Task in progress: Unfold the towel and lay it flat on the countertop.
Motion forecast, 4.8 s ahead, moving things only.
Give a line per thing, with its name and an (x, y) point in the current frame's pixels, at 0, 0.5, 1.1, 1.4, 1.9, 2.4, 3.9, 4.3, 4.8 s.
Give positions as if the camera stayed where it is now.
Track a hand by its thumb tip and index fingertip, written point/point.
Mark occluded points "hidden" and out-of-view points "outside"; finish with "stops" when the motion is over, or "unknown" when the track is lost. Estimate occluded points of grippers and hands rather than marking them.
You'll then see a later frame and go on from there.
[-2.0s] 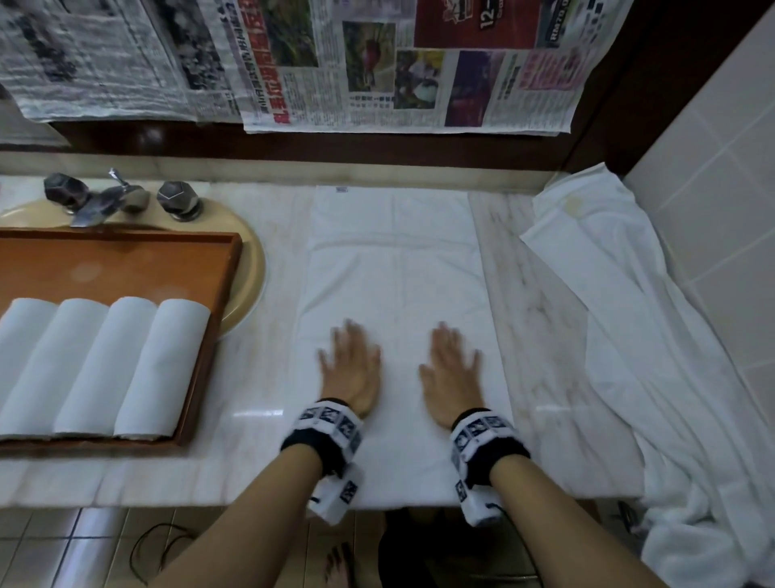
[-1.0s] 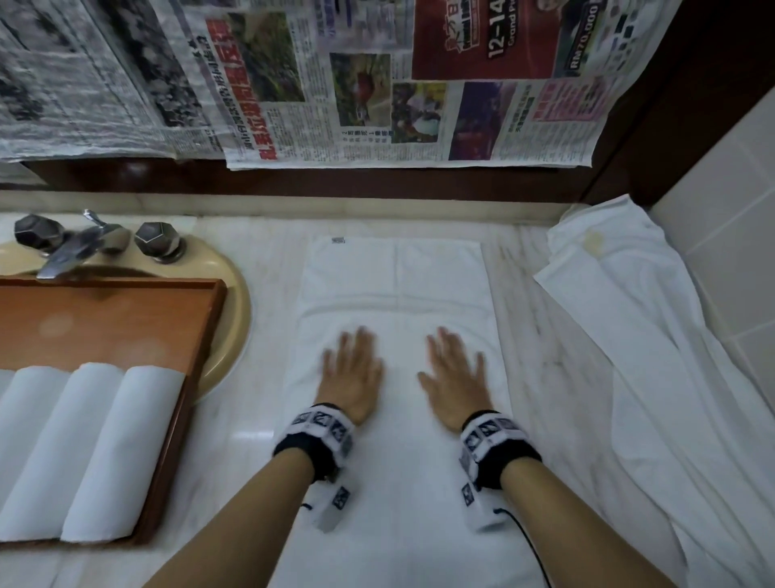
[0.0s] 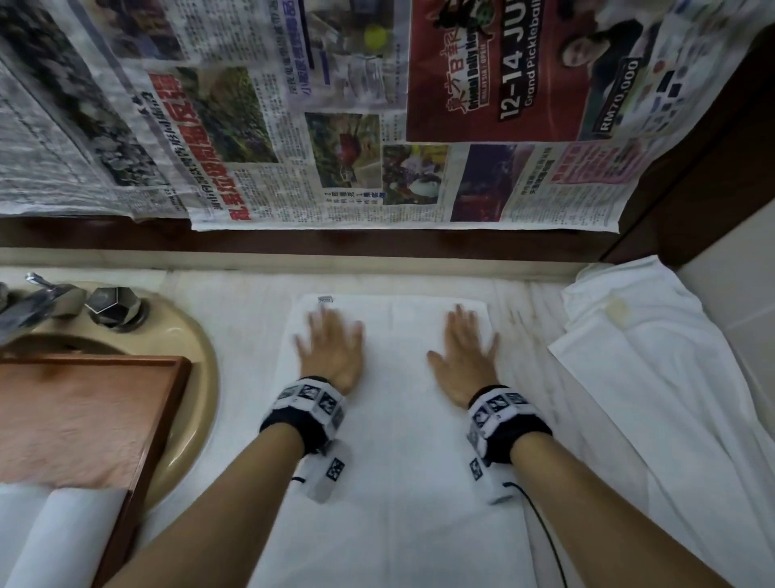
white hand towel: (392, 446) (392, 446) (392, 446) (392, 446) (392, 446) (392, 446) (398, 471) (394, 483) (378, 504)
left hand: (358, 329)/(337, 312) (354, 320)/(356, 300) (372, 371)/(360, 335) (300, 437)/(282, 402) (328, 572)/(318, 511) outside (328, 388)/(310, 349) (351, 373)/(327, 351) (407, 437)/(391, 455)
right hand: (431, 351)/(449, 315) (412, 338)/(411, 306) (403, 397)/(410, 356) (483, 440)/(505, 403) (432, 581)/(448, 516) outside (480, 308)/(480, 303) (414, 304)/(405, 297) (392, 296)/(393, 302)

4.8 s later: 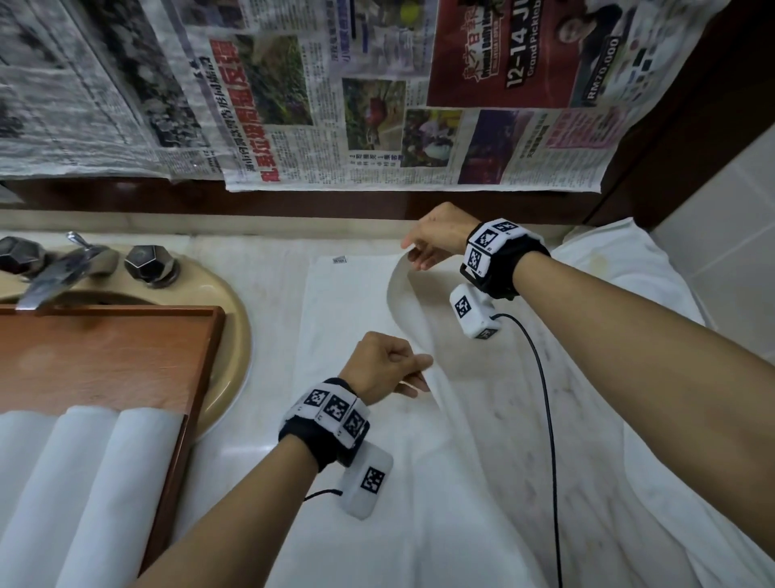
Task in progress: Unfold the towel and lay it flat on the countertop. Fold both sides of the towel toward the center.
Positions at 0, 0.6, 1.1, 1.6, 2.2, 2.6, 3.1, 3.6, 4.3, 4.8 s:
white hand towel: (394, 436) (360, 417) (364, 412) (365, 406) (364, 410) (359, 440) (362, 448) (354, 454) stops
left hand: (428, 359)/(415, 374) (307, 340)/(308, 371) (301, 337)/(301, 354) (302, 335)/(299, 354) (306, 336)/(299, 360) (305, 339)/(295, 358) (367, 517)/(382, 499) outside outside outside
right hand: (410, 246)/(411, 252) (329, 250)/(330, 254) (349, 259)/(345, 259) (329, 302)/(316, 273) (345, 305)/(343, 271) (379, 363)/(384, 323) (393, 461)/(391, 414) (408, 462)/(395, 419) (415, 463)/(396, 419) (416, 462)/(396, 417)

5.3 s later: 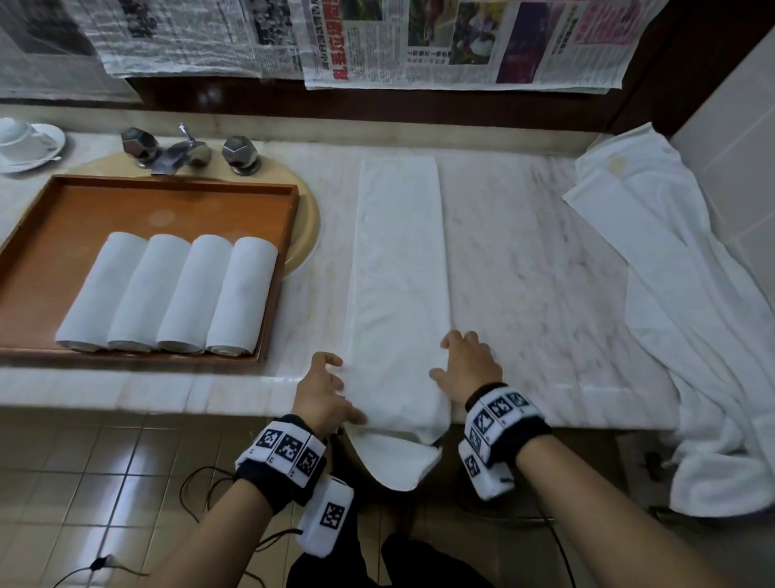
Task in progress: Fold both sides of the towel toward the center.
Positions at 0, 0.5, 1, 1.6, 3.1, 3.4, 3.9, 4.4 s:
left hand: (364, 423)/(343, 375) (359, 417)/(348, 412) (346, 385)/(344, 395) (346, 377)/(335, 378) (355, 387)/(340, 406) (350, 387)/(336, 408) (345, 358)/(334, 369) (370, 291)/(347, 275)
right hand: (437, 363)/(445, 342) (438, 374)/(450, 345) (433, 375)/(444, 346) (428, 371)/(439, 344) (344, 323)/(346, 330) (343, 322)/(341, 330) (353, 310)/(338, 316) (405, 278)/(408, 250)

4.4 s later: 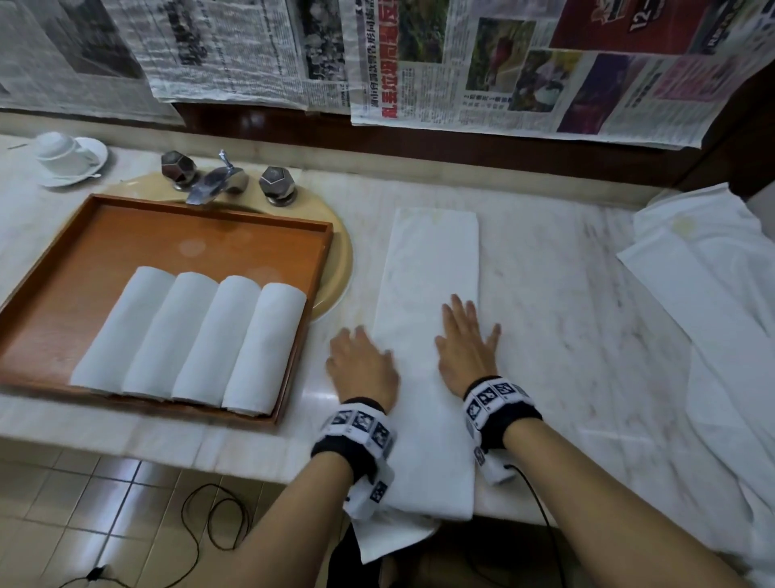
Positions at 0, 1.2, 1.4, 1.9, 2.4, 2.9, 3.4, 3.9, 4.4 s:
white hand towel: (419, 370) (426, 329) (432, 314) (439, 324) (434, 357) (438, 362) (436, 343) (443, 315) (445, 313)
left hand: (401, 351)/(377, 329) (423, 290)/(419, 261) (428, 267)/(429, 237) (434, 296)/(436, 264) (388, 358)/(377, 325) (400, 411)/(394, 369) (420, 371)/(423, 334) (413, 349)/(414, 312) (440, 366)/(453, 357)
right hand: (440, 337)/(445, 305) (447, 298)/(464, 273) (454, 274)/(470, 251) (452, 309)/(459, 277) (488, 375)/(508, 345) (465, 431)/(482, 388) (456, 385)/(465, 346) (462, 361)/(483, 320) (477, 405)/(477, 402)

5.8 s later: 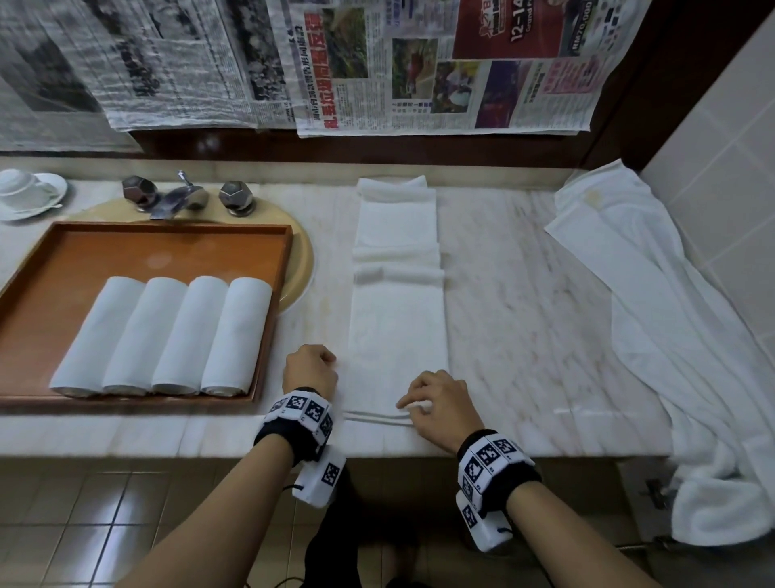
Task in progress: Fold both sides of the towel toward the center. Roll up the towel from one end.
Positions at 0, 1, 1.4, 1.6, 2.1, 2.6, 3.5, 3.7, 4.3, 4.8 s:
white hand towel: (398, 306) (400, 322) (396, 329) (395, 328) (395, 326) (396, 318) (400, 308) (401, 304) (406, 310) (406, 310)
left hand: (329, 369)/(336, 352) (400, 342)/(387, 320) (404, 313)/(392, 296) (367, 303)/(340, 287) (422, 270)/(412, 255) (396, 257)/(385, 241) (367, 296)/(358, 272) (395, 329)/(393, 300) (370, 367)/(357, 335) (373, 393)/(368, 357)
right hand: (416, 398)/(397, 395) (421, 348)/(424, 319) (421, 333)/(424, 302) (422, 329)/(426, 301) (438, 296)/(424, 271) (434, 298)/(429, 267) (428, 303)/(440, 275) (404, 341)/(411, 308) (427, 371)/(447, 337) (437, 391)/(444, 356)

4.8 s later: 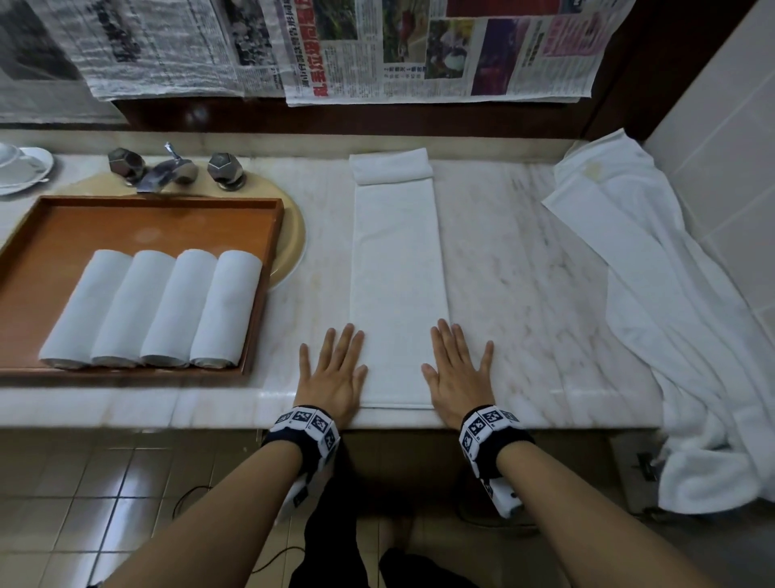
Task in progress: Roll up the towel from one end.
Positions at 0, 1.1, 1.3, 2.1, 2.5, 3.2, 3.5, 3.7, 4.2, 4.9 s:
left hand: (363, 365)/(359, 331) (356, 391)/(362, 385) (353, 385)/(356, 378) (351, 374)/(364, 375) (372, 380)/(362, 374) (363, 366)/(363, 360) (362, 361)/(363, 361) (361, 360)/(365, 360) (377, 369)/(371, 360) (369, 353)/(370, 352)
right hand: (427, 363)/(436, 330) (435, 388)/(433, 385) (441, 384)/(437, 382) (440, 382)/(435, 385) (433, 376)/(429, 372) (442, 366)/(441, 365) (443, 360)/(440, 364) (442, 358)/(436, 361) (433, 373)/(431, 366) (441, 355)/(437, 359)

